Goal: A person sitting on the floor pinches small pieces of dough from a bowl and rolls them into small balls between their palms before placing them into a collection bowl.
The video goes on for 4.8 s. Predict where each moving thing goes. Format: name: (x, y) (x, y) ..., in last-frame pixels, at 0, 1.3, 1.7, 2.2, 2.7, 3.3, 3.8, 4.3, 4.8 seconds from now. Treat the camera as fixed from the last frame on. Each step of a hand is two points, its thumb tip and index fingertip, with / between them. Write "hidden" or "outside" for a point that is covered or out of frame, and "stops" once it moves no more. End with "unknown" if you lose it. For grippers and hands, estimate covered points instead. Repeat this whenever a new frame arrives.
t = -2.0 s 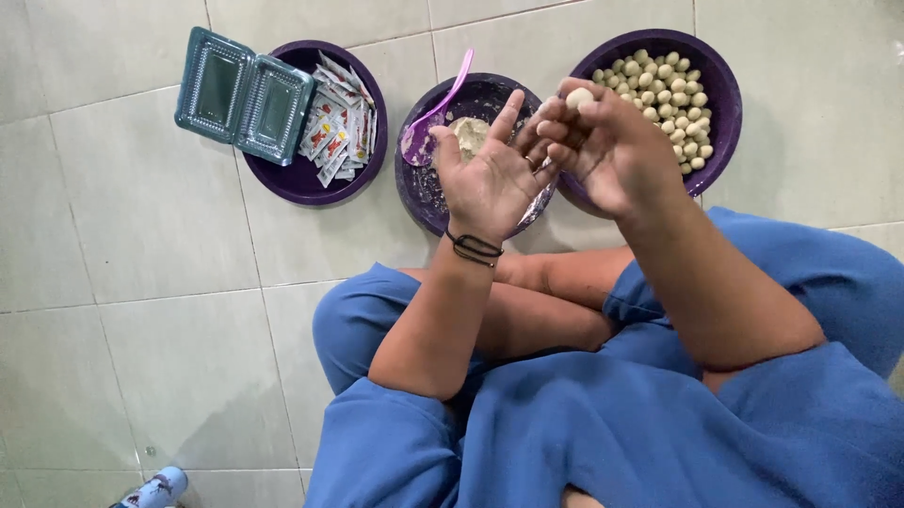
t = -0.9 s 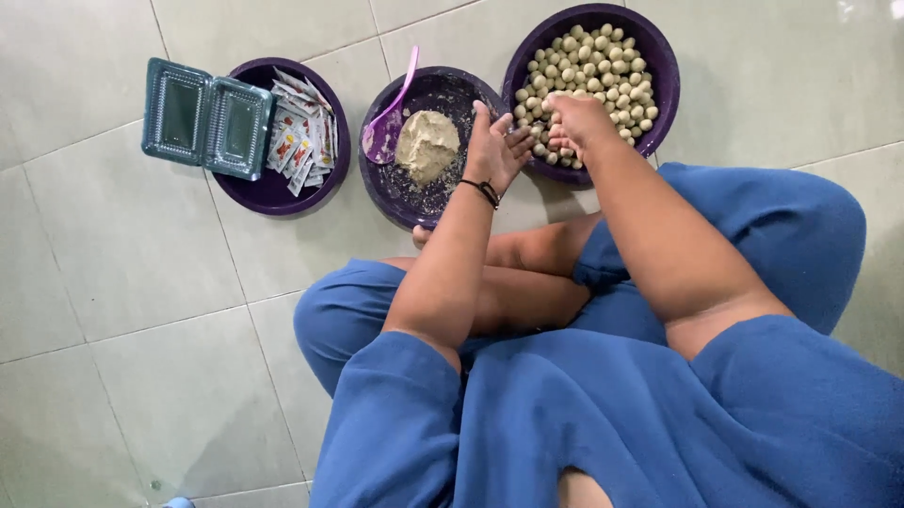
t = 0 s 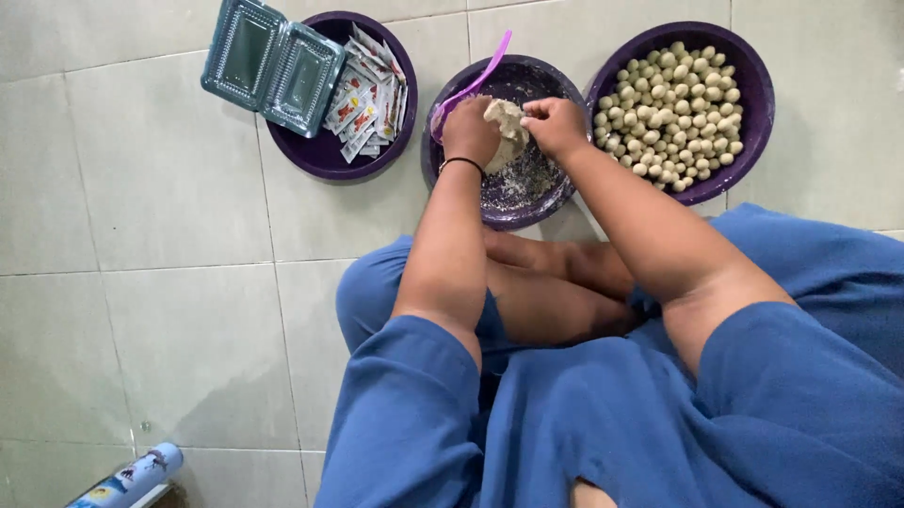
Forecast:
large lump of dough: (504, 130) (496, 132) (495, 135) (509, 150) (508, 149) (492, 152) (507, 153) (498, 161) (497, 151)
left hand: (492, 122)/(489, 100) (486, 136)/(470, 128) (478, 139)/(475, 132) (485, 147)/(474, 140) (510, 180)/(479, 147) (513, 194)/(488, 158) (504, 169)/(491, 163) (495, 169)/(493, 138) (523, 207)/(496, 182)
right hand: (521, 121)/(522, 108) (487, 140)/(491, 107) (497, 146)/(493, 129) (507, 197)/(503, 155) (506, 178)/(504, 162) (508, 158)/(497, 151) (525, 147)/(505, 143) (498, 171)/(493, 131) (529, 202)/(509, 174)

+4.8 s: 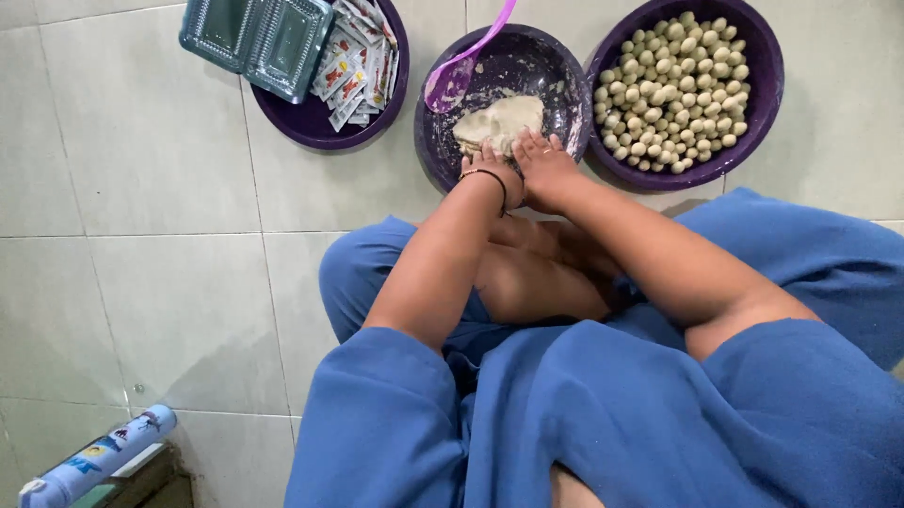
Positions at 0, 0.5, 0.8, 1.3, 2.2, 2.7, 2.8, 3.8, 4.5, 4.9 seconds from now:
large lump of dough: (499, 123) (499, 118) (495, 116) (497, 113) (521, 115) (523, 126) (522, 125) (498, 108) stops
left hand: (523, 184)/(497, 156) (513, 173)/(507, 147) (519, 170)/(503, 138) (509, 165)/(494, 136) (509, 123)/(508, 105) (523, 111)/(528, 106) (520, 113)/(528, 106) (506, 140)/(505, 136) stops
right hand: (530, 178)/(511, 147) (530, 171)/(505, 147) (511, 150)/(506, 144) (504, 158)/(493, 138) (536, 114)/(543, 79) (533, 113)/(531, 107) (534, 113)/(532, 101) (526, 132)/(524, 127) (533, 133)/(526, 130) (526, 134)/(522, 130)

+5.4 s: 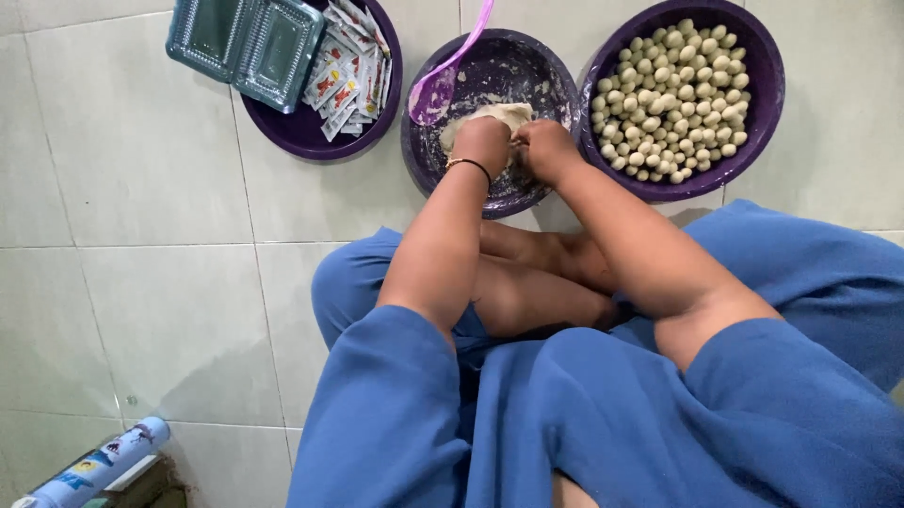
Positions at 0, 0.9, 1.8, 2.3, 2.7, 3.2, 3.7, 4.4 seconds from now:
large lump of dough: (489, 120) (465, 152) stops
small piece of dough: hidden (542, 101) (542, 100) (533, 105) (545, 108) (540, 100) (530, 106) (548, 123)
left hand: (502, 144)/(500, 146) (534, 113)/(527, 100) (549, 110)/(542, 103) (551, 116)/(545, 110) (544, 121)/(550, 113) (534, 104)/(542, 96) (527, 99)/(547, 94) (545, 112)/(557, 92)
right hand: (516, 147)/(519, 144) (555, 101)/(565, 92) (544, 116)/(551, 111) (546, 112)/(544, 97) (552, 122)/(546, 94) (561, 111)/(560, 84) (557, 110)/(554, 87) (554, 115)/(553, 98)

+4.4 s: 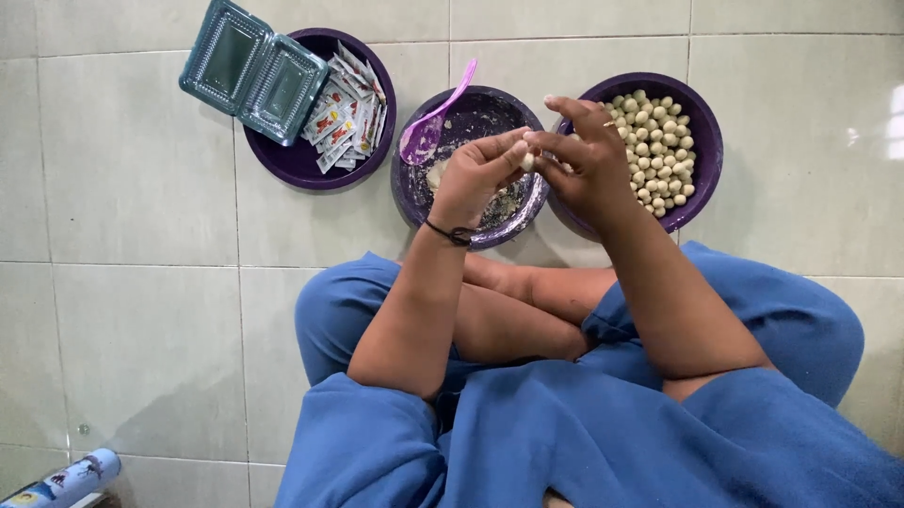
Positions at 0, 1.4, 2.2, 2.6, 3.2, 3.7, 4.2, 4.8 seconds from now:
left hand: (524, 148)/(534, 133) (523, 143)/(529, 131) (503, 163)/(526, 137) (540, 152)/(518, 117) (471, 131)/(513, 109) (508, 151)/(525, 136) (524, 158)/(531, 116) (521, 145)/(531, 130)
right hand: (532, 152)/(531, 137) (517, 163)/(527, 133) (521, 165)/(528, 126) (538, 143)/(532, 140) (532, 143)/(532, 135) (518, 171)/(527, 130) (522, 171)/(537, 123) (515, 184)/(535, 132)

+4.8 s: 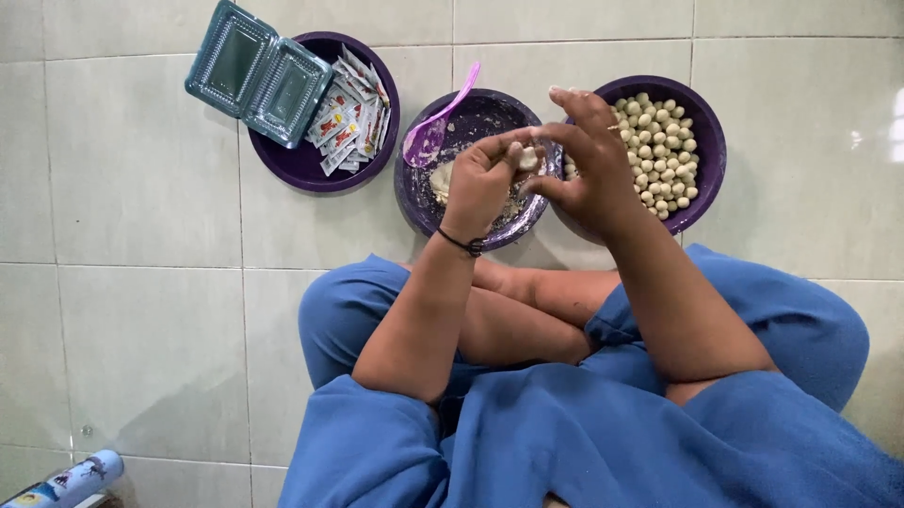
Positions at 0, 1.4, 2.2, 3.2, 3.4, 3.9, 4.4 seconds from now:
left hand: (523, 147)/(534, 133) (498, 165)/(525, 121) (495, 182)/(517, 110) (489, 188)/(515, 118) (491, 183)/(510, 113) (481, 176)/(493, 104) (471, 176)/(486, 102)
right hand: (518, 186)/(538, 134) (596, 151)/(557, 96) (529, 198)/(514, 134) (539, 172)/(548, 120) (548, 187)/(520, 127) (543, 173)/(515, 131) (533, 189)/(507, 141)

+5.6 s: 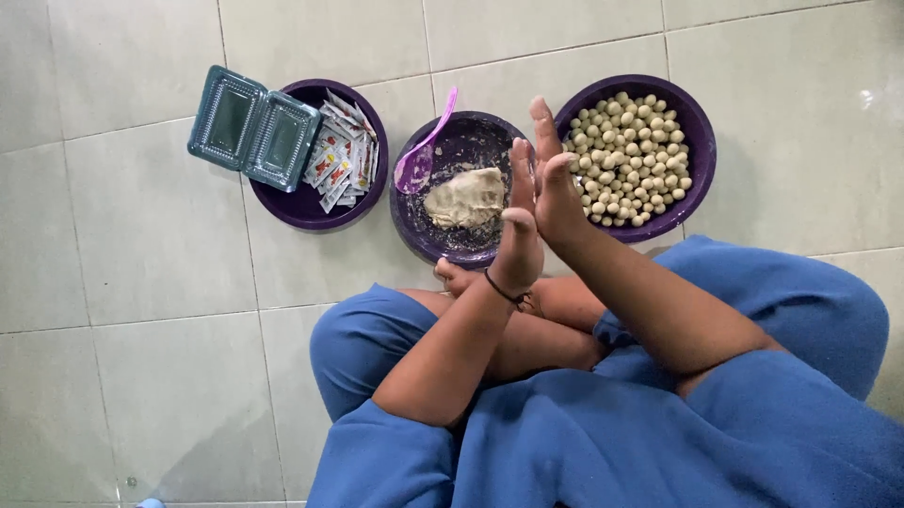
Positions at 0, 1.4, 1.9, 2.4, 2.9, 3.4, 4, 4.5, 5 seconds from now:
left hand: (500, 218)/(511, 145) (496, 212)/(511, 147) (464, 200)/(486, 134) (468, 201)/(484, 133) (475, 201)/(488, 131) (488, 207)/(498, 137) (485, 205)/(514, 135) (485, 219)/(510, 140) (475, 215)/(506, 135)
right hand: (502, 204)/(485, 155) (585, 170)/(539, 106) (574, 177)/(526, 113) (527, 193)/(510, 142) (569, 174)/(527, 113) (540, 161)/(543, 106) (561, 171)/(550, 105) (533, 157)/(558, 107) (538, 180)/(539, 119)

